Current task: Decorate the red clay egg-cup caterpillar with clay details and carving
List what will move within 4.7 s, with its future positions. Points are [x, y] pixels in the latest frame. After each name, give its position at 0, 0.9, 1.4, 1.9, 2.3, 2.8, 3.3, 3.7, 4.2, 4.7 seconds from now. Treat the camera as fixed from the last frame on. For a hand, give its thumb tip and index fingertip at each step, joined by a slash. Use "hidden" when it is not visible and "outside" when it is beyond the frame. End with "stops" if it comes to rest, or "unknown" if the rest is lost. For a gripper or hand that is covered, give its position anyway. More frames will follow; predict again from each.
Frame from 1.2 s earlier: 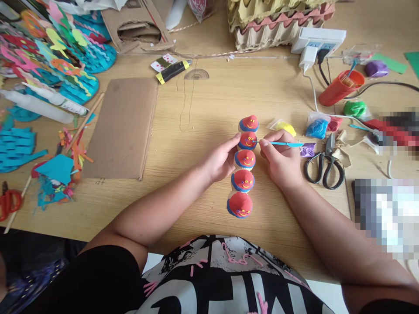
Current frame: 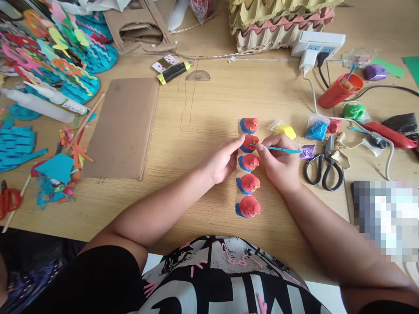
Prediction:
thin blue plastic sculpting tool: [278, 149] [284, 140] [282, 139] [278, 138] [279, 138] [283, 138] [285, 140] [272, 156] stops
left hand: [246, 132]/[252, 140] [253, 143]/[243, 135] [240, 144]/[245, 139] [245, 154]/[252, 142] [241, 151]/[250, 139] [246, 145]/[249, 137] [249, 144]/[248, 145] [251, 148]/[253, 147] stops
right hand: [256, 143]/[263, 151] [275, 130]/[278, 143] [273, 131]/[277, 141] [271, 133]/[273, 141] [273, 133]/[276, 141] [280, 131]/[278, 140] [278, 131]/[274, 139] [255, 149]/[253, 158] [255, 150]/[256, 162] [255, 150]/[254, 157]

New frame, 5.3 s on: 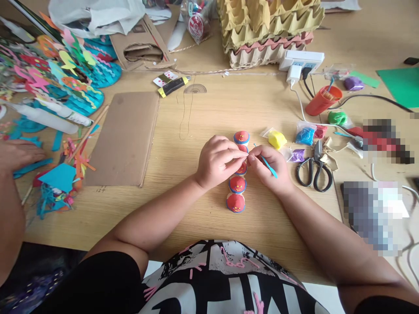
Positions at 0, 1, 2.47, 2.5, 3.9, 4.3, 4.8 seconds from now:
left hand: [243, 155]/[245, 157] [239, 143]/[240, 143] [243, 151]/[246, 150] [243, 150]/[246, 149] [242, 149]/[242, 152] [243, 148]/[241, 150] [242, 152]/[244, 152]
right hand: [247, 155]/[249, 163] [254, 148]/[252, 155] [246, 153]/[243, 157] [246, 153]/[243, 156] [247, 151]/[247, 159] [268, 138]/[266, 144] [248, 152]/[245, 154]

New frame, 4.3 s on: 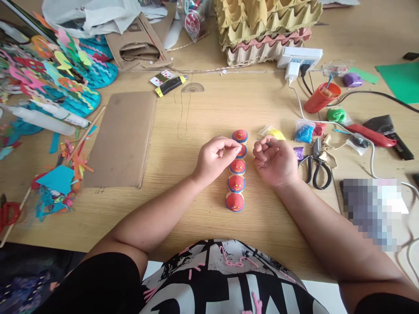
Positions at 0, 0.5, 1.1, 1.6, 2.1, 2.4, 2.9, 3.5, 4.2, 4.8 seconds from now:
red and blue clay egg-cup caterpillar: [238, 167] [238, 167] [238, 167] [238, 167] [238, 167] [238, 167] [238, 167] [238, 167] [237, 168] [239, 176]
thin blue plastic sculpting tool: [264, 158] [265, 156] [265, 156] [265, 157] [271, 152] [275, 149] [276, 148] [272, 149] [264, 154] [262, 154]
left hand: [241, 147]/[240, 149] [240, 151]/[242, 151] [244, 155]/[241, 155] [245, 151]/[239, 151] [240, 143]/[237, 145] [238, 142]/[234, 144] [235, 136]/[229, 140] [231, 133]/[229, 140] [234, 142]/[228, 146] [232, 145]/[232, 148]
right hand: [266, 136]/[264, 143] [246, 151]/[243, 153] [246, 151]/[248, 157] [247, 149]/[245, 153] [258, 136]/[257, 152] [261, 136]/[261, 152] [260, 138]/[264, 148] [254, 141]/[257, 148] [248, 142]/[248, 151] [245, 147]/[250, 153]

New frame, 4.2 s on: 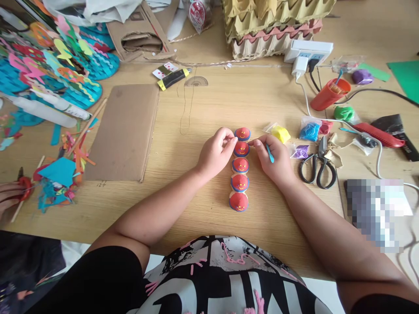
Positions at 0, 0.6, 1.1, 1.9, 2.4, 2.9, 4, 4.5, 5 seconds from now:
red and blue clay egg-cup caterpillar: [240, 165] [242, 173] [242, 173] [242, 173] [242, 175] [242, 178] stops
left hand: [238, 138]/[232, 142] [236, 141]/[235, 145] [233, 138]/[235, 138] [239, 136]/[234, 142] [243, 138]/[240, 139] [246, 140]/[240, 144] stops
right hand: [253, 139]/[252, 148] [249, 144]/[254, 150] [253, 140]/[254, 148] [250, 140]/[255, 150] [245, 143]/[253, 148] [240, 148]/[253, 153] [246, 144]/[256, 151] [237, 151]/[253, 155] [236, 149]/[253, 156]

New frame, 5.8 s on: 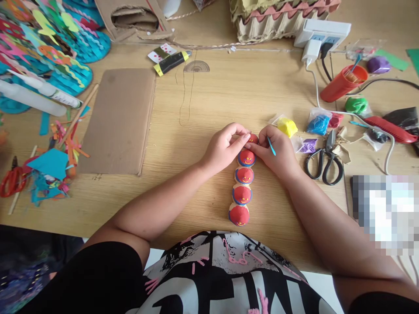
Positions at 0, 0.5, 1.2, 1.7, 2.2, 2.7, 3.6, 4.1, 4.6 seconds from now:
red and blue clay egg-cup caterpillar: [244, 175] [244, 175] [244, 175] [244, 175] [251, 175] [250, 176] [269, 173] [283, 169] [276, 171]
thin blue plastic sculpting tool: [270, 144] [271, 145] [280, 147] [277, 144] [283, 141] [282, 141] [306, 139] [310, 139] [314, 138]
left hand: [253, 134]/[248, 137] [253, 133]/[247, 136] [248, 135]/[244, 136] [249, 135]/[244, 137] [255, 140]/[249, 140] [255, 141]/[248, 141] [236, 121]/[233, 123] [242, 138]/[244, 139] [252, 136]/[253, 137]
right hand: [241, 143]/[263, 146] [240, 145]/[261, 146] [262, 130]/[268, 144] [254, 136]/[269, 144] [261, 131]/[274, 139] [259, 134]/[273, 140] [279, 124]/[287, 136] [297, 118]/[292, 130] [287, 119]/[290, 135]

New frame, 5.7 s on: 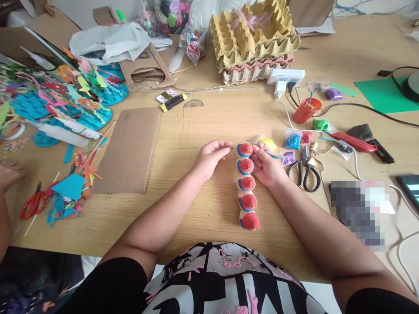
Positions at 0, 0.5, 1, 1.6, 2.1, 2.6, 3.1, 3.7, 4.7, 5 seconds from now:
red and blue clay egg-cup caterpillar: [247, 183] [242, 181] [242, 181] [241, 183] [240, 187] [240, 187] [240, 187] [239, 185] stops
thin blue plastic sculpting tool: hidden [270, 156] [269, 155] [266, 155] [264, 157] [265, 157] [265, 157] [264, 156] [259, 158] [259, 157]
left hand: [232, 151]/[230, 146] [237, 151]/[232, 148] [232, 147]/[233, 143] [241, 154]/[237, 155] [242, 156]/[239, 157] [244, 156]/[236, 157] [245, 156]/[232, 150] [236, 147]/[232, 140] stops
right hand: [252, 146]/[262, 153] [249, 146]/[262, 154] [250, 146]/[262, 155] [248, 148]/[259, 153] [246, 150]/[257, 154] [246, 150]/[257, 156] [247, 150]/[257, 156] [246, 150]/[257, 154] [241, 154]/[255, 155] [241, 155]/[255, 155]

